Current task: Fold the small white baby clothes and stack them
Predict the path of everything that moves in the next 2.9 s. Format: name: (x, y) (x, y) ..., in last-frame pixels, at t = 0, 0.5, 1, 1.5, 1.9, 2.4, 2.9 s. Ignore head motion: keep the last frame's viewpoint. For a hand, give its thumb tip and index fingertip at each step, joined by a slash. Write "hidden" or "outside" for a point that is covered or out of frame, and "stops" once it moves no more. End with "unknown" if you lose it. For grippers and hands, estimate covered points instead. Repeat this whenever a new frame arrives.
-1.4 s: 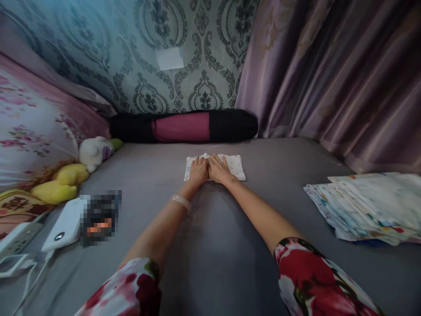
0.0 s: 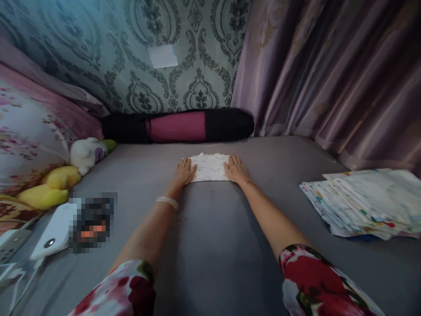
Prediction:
left hand: (195, 165)/(190, 160) (195, 166)/(190, 161) (199, 164)/(194, 159) (201, 164)/(196, 159) (205, 167)/(200, 161) (210, 167)/(205, 160) (209, 167)/(207, 162)
right hand: (225, 164)/(230, 157) (226, 164)/(231, 157) (221, 163)/(227, 156) (219, 162)/(223, 155) (216, 165)/(219, 158) (213, 164)/(214, 157) (214, 166)/(215, 159)

